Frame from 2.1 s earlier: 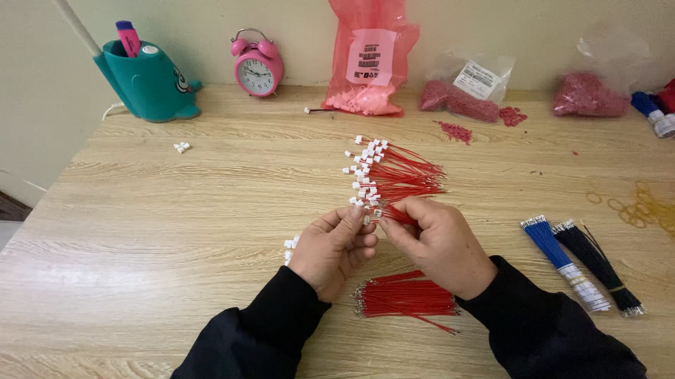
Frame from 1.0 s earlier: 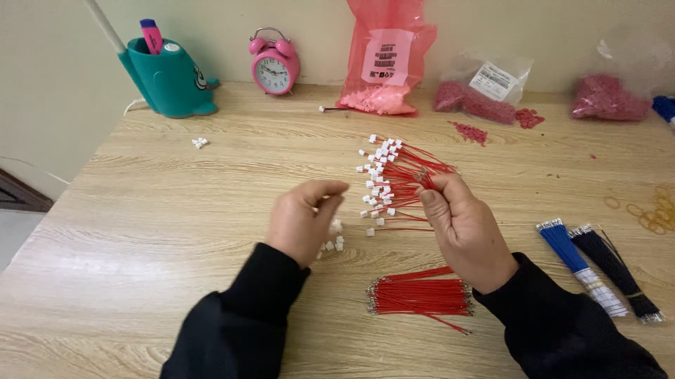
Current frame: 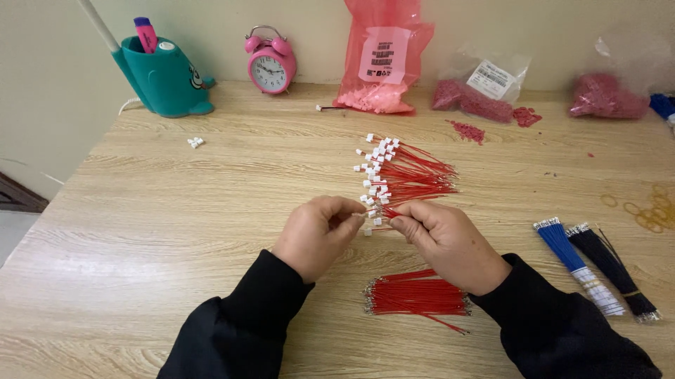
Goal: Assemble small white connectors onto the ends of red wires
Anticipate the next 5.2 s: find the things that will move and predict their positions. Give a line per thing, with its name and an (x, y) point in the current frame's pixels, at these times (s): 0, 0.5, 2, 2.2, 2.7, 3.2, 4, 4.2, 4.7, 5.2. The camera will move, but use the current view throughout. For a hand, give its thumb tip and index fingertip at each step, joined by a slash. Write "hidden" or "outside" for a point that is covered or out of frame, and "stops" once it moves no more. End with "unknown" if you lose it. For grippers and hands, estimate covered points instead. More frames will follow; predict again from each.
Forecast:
bunch of red wires: (394, 214) (394, 217) (418, 213) (418, 214) (419, 215) (420, 214) (408, 220) (407, 217) (402, 219) (436, 182)
small white connector: hidden hidden (371, 215) (373, 218) (377, 216) (377, 216) (381, 218) (379, 220) (373, 226) (368, 232)
left hand: (358, 223)/(362, 211) (382, 223)/(383, 217) (363, 204)/(381, 208) (368, 206)/(382, 211) (374, 214)/(383, 207) (371, 214)/(382, 206) (375, 216)/(382, 207) (376, 217)/(383, 208) (380, 217)/(386, 212) (357, 213)/(359, 185)
right hand: (392, 218)/(393, 231) (394, 220)/(392, 231) (396, 217)/(394, 220) (395, 219)/(393, 219) (396, 221)/(396, 220) (400, 218)/(397, 218) (395, 226)/(398, 222) (398, 225)/(399, 220) (392, 227)/(394, 223) (426, 187)/(414, 184)

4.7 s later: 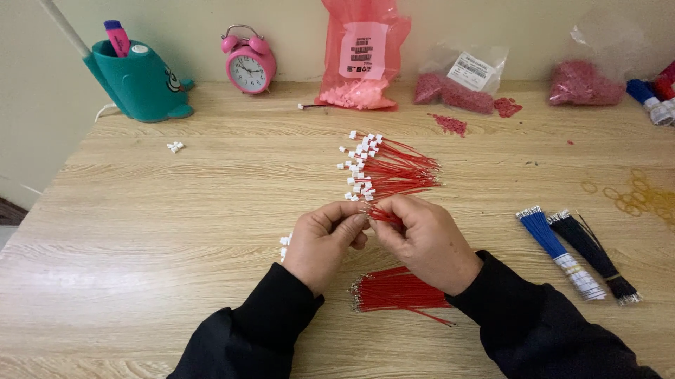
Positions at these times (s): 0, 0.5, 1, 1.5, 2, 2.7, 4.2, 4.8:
bunch of red wires: (384, 216) (414, 177) (386, 199) (379, 208) (383, 211) (401, 214) (409, 222) (411, 227)
left hand: (363, 215)/(369, 208) (340, 211)/(341, 183) (328, 245)/(323, 233) (328, 238)/(327, 234) (353, 220)/(356, 211) (372, 219)/(369, 219) (380, 236)/(383, 219) (378, 238)/(378, 221)
right hand: (374, 223)/(376, 219) (405, 183)/(394, 180) (383, 205)/(379, 209) (375, 214)/(374, 220) (373, 214)/(367, 218) (381, 217)/(377, 213) (395, 234)/(395, 233) (397, 236)/(398, 240)

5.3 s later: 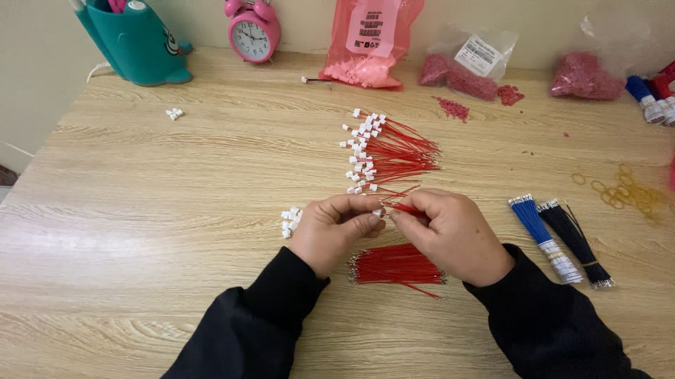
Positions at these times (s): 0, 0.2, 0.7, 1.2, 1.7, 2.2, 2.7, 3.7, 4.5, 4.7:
bunch of red wires: (408, 211) (405, 211) (433, 173) (406, 194) (386, 217) (413, 210) (406, 217) (399, 222) (416, 190) (415, 189)
small white connector: (378, 213) (379, 212) (362, 200) (359, 202) hidden hidden hidden hidden hidden hidden
small white connector: hidden hidden hidden (316, 220) (331, 219) (348, 218) (367, 216) (371, 219) hidden hidden
left hand: (378, 218)/(379, 202) (382, 217)/(382, 202) (363, 202)/(370, 182) (325, 230)/(320, 212) (365, 222)/(365, 208) (369, 216)/(372, 210) (360, 210)/(368, 211) (366, 209)/(370, 221) (299, 206)/(299, 189) (312, 230)/(311, 207)
right hand: (397, 215)/(399, 219) (391, 217)/(390, 219) (423, 176)/(413, 179) (405, 200)/(396, 202) (383, 219)/(375, 226) (394, 216)/(388, 215) (392, 220)/(386, 224) (387, 225)/(387, 221) (406, 187)/(397, 191) (408, 189)/(400, 195)

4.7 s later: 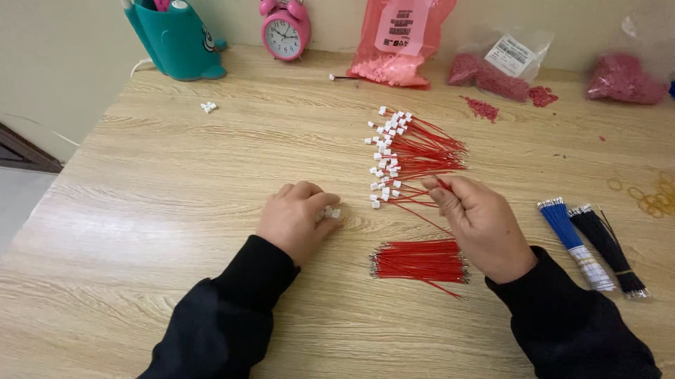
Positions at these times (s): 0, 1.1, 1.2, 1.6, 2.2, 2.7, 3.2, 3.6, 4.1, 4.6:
bunch of red wires: (443, 184) (418, 208) (416, 211) (433, 203) (427, 209) (427, 210) (426, 213) (423, 214) (444, 179) (426, 193)
left hand: (336, 222)/(336, 200) (397, 217)/(397, 207) (401, 216)/(400, 209) (397, 216)/(395, 209) (383, 209)/(390, 201) (386, 213)/(392, 203) (389, 215)/(393, 206) (395, 215)/(398, 206) (337, 220)/(331, 200) (338, 214)/(337, 208)
right hand: (436, 184)/(427, 190) (412, 211)/(403, 216) (413, 214)/(400, 216) (418, 210)/(410, 204) (416, 215)/(408, 215) (414, 215)/(414, 219) (411, 217)/(416, 221) (412, 218)/(408, 216) (434, 184)/(424, 188) (424, 195)/(417, 198)

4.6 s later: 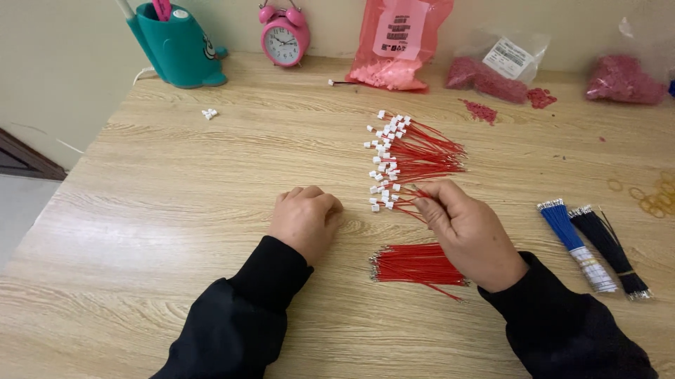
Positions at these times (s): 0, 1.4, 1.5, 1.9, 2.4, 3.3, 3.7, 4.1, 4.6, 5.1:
bunch of red wires: (424, 196) (431, 207) (431, 208) (429, 209) (425, 213) stops
left hand: (337, 218)/(337, 212) (384, 215)/(390, 200) (385, 216)/(389, 201) (388, 219)/(387, 203) (389, 221)/(389, 202) (388, 217)/(389, 199) (384, 216)/(386, 199) stops
right hand: (422, 199)/(415, 201) (414, 213)/(409, 210) (412, 214)/(407, 213) (415, 216)/(411, 213) (412, 220)/(411, 215) (408, 222)/(408, 221) stops

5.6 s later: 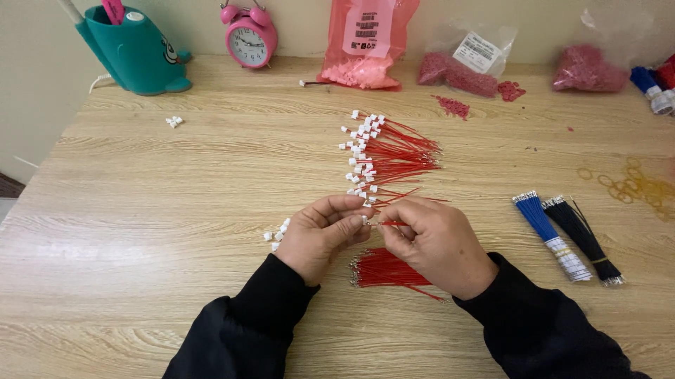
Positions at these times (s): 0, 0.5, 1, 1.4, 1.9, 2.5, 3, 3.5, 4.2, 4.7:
bunch of red wires: (394, 223) (394, 222) (393, 217) (389, 220) (395, 212) (401, 206) (385, 222) (397, 216) (410, 213) (409, 213)
left hand: (360, 218)/(361, 201) (362, 218)/(362, 200) (363, 216)/(360, 200) (368, 217)/(364, 202) (370, 214)/(362, 203) (272, 212)/(275, 199) (303, 227)/(300, 224) (358, 224)/(359, 210) (370, 214)/(379, 207) (366, 218)/(373, 210)
right hand: (378, 224)/(378, 224) (379, 222)/(378, 222) (382, 221)/(384, 218) (375, 224)/(374, 220) (384, 213)/(376, 212) (395, 214)/(401, 226) (384, 226)/(378, 228) (390, 220)/(385, 222) (394, 218)/(388, 217) (393, 221)/(392, 218)

